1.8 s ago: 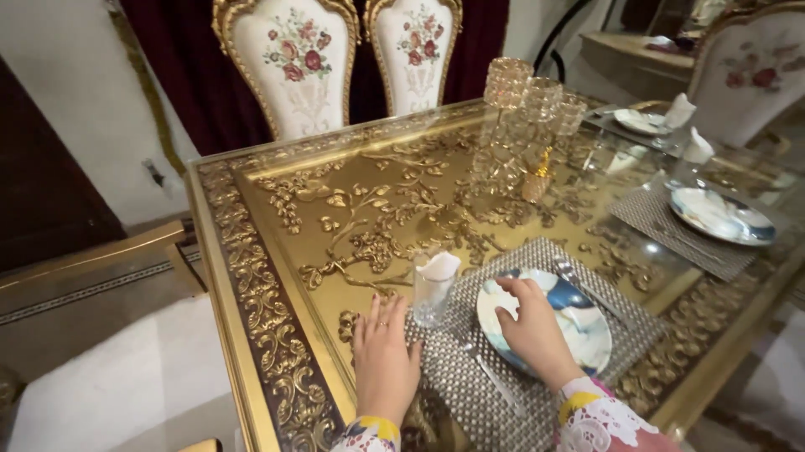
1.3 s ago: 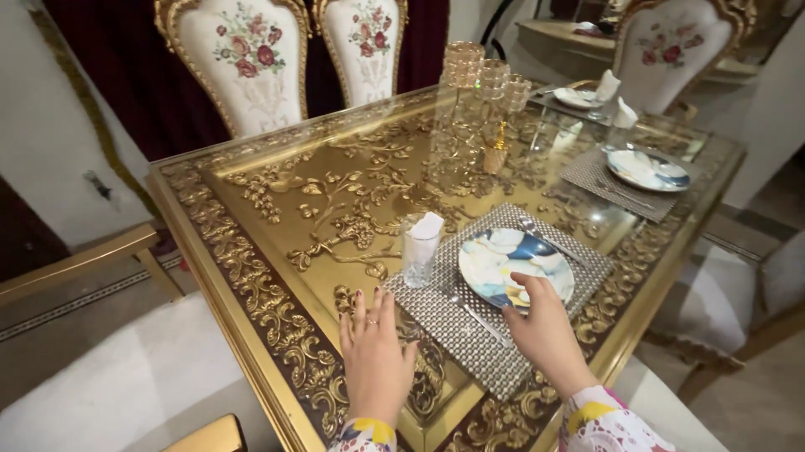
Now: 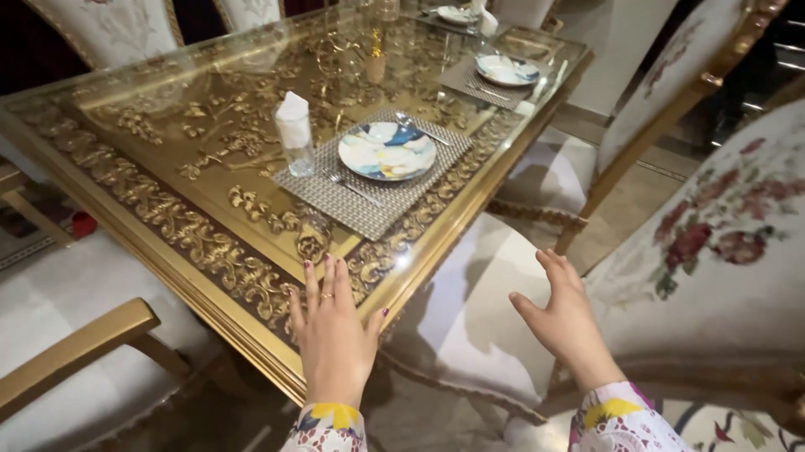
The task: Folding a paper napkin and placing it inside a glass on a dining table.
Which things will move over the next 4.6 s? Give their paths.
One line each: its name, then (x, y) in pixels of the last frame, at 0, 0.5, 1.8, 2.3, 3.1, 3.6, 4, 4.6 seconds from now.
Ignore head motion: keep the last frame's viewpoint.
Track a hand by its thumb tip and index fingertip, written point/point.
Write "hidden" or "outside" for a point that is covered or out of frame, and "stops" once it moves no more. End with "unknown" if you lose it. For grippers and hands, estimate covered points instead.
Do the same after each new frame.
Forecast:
left hand: (382, 309)/(336, 256) (410, 353)/(369, 288) outside/(604, 435) outside outside outside outside outside
right hand: (516, 297)/(542, 253) (560, 345)/(591, 300) outside outside outside outside outside outside

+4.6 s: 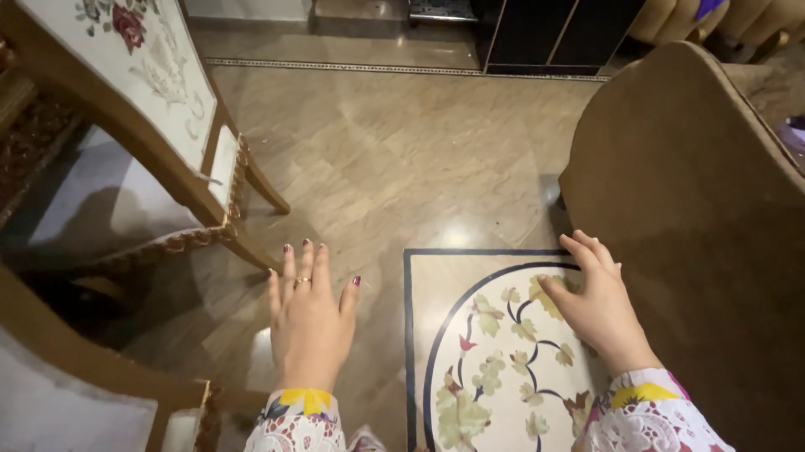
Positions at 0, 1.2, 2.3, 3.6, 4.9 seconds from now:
left hand: (354, 282)/(319, 247) (332, 114)/(302, 87) (365, 27)/(339, 9) outside outside
right hand: (543, 280)/(564, 238) (461, 112)/(477, 85) (463, 24)/(471, 1) outside outside

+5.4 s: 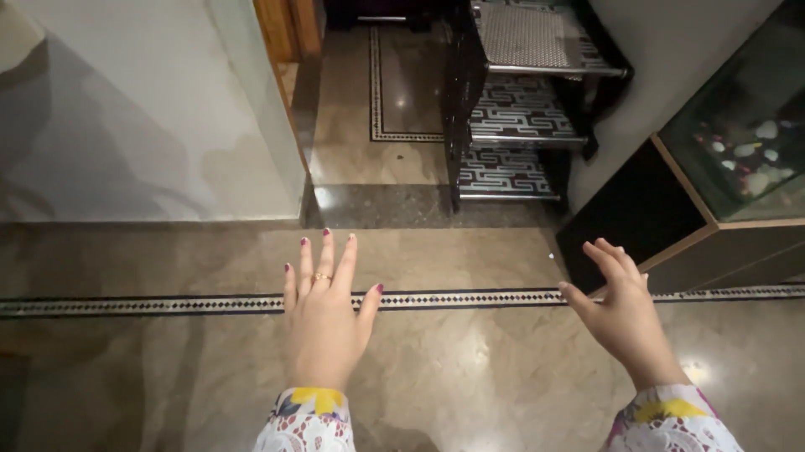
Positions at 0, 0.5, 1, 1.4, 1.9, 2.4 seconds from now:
left hand: (378, 287)/(351, 236) (398, 211)/(378, 167) (455, 147)/(435, 106) (474, 116)/(453, 76) (474, 53)/(459, 19) (476, 28)/(464, 2)
right hand: (564, 289)/(588, 246) (559, 224)/(585, 192) (584, 154)/(601, 126) (590, 128)/(605, 103) (577, 80)/(590, 59) (567, 55)/(580, 42)

